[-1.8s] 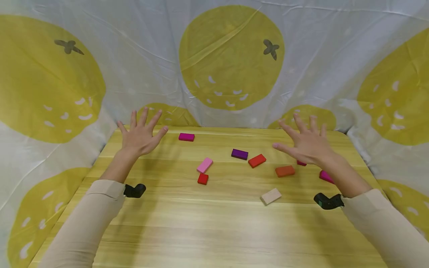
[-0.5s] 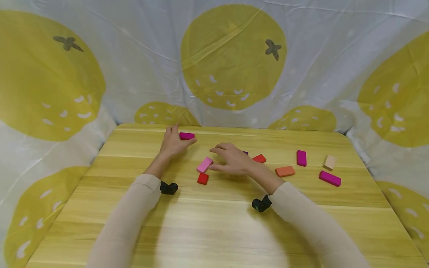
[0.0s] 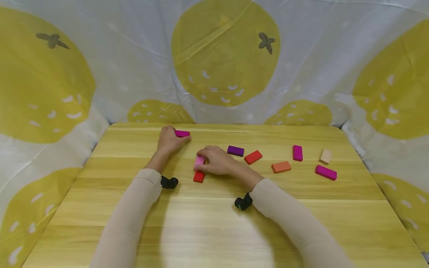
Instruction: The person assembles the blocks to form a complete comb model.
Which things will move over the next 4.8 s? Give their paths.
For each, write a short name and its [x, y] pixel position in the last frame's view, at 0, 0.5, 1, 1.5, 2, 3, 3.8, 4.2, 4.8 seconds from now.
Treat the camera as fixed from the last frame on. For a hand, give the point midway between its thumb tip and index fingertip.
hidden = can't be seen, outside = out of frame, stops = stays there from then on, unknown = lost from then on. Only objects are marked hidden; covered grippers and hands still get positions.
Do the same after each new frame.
magenta rectangular block: [182, 134] [185, 134] [200, 135] [204, 135] stops
light pink rectangular block: [200, 162] [202, 160] [206, 154] [203, 151] [203, 149] stops
left hand: [177, 135] [182, 134] [196, 134] [197, 132] [197, 132] [197, 133] [197, 131] [199, 137] [199, 140]
right hand: [191, 162] [197, 162] [201, 154] [199, 151] [200, 150] [200, 147] [202, 145] [216, 142] [232, 149]

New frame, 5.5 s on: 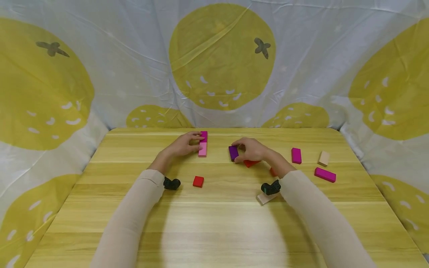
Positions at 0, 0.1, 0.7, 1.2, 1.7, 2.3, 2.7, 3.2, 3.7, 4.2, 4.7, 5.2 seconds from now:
purple rectangular block: [234, 153] [230, 154] [211, 161] [206, 164] [205, 164] [201, 163] stops
right hand: [229, 154] [225, 154] [206, 162] [201, 165] [201, 165] [197, 165] [197, 165] [197, 163] [204, 168] [199, 182] [196, 184] [199, 181]

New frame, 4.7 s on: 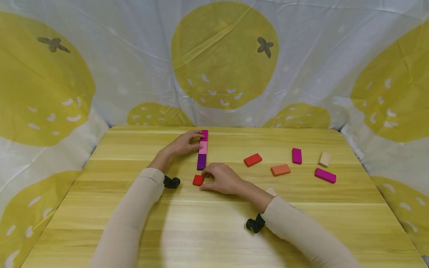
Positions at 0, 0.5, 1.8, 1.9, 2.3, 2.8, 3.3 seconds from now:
right hand: [196, 183] [199, 180] [197, 176] [197, 176] [197, 176] [212, 165] [235, 160]

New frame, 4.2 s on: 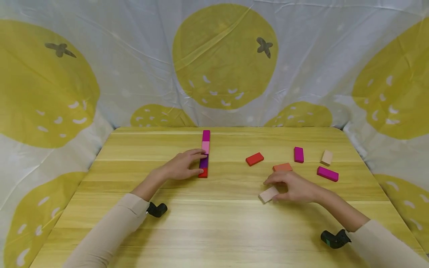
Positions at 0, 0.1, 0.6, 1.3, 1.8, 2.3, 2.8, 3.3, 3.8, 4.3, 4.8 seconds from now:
natural wood rectangular block: [269, 194] [269, 194] [269, 194] [246, 186] [219, 187] [212, 186] [209, 188] [205, 188] [202, 186] stops
right hand: [264, 194] [263, 196] [262, 198] [239, 190] [213, 190] [205, 190] [206, 190] [203, 189] [200, 191] stops

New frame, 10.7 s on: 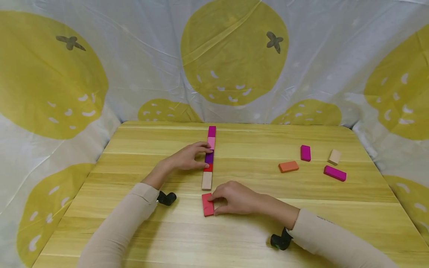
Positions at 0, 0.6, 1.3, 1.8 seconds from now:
right hand: [206, 210] [201, 204] [202, 202] [203, 200]

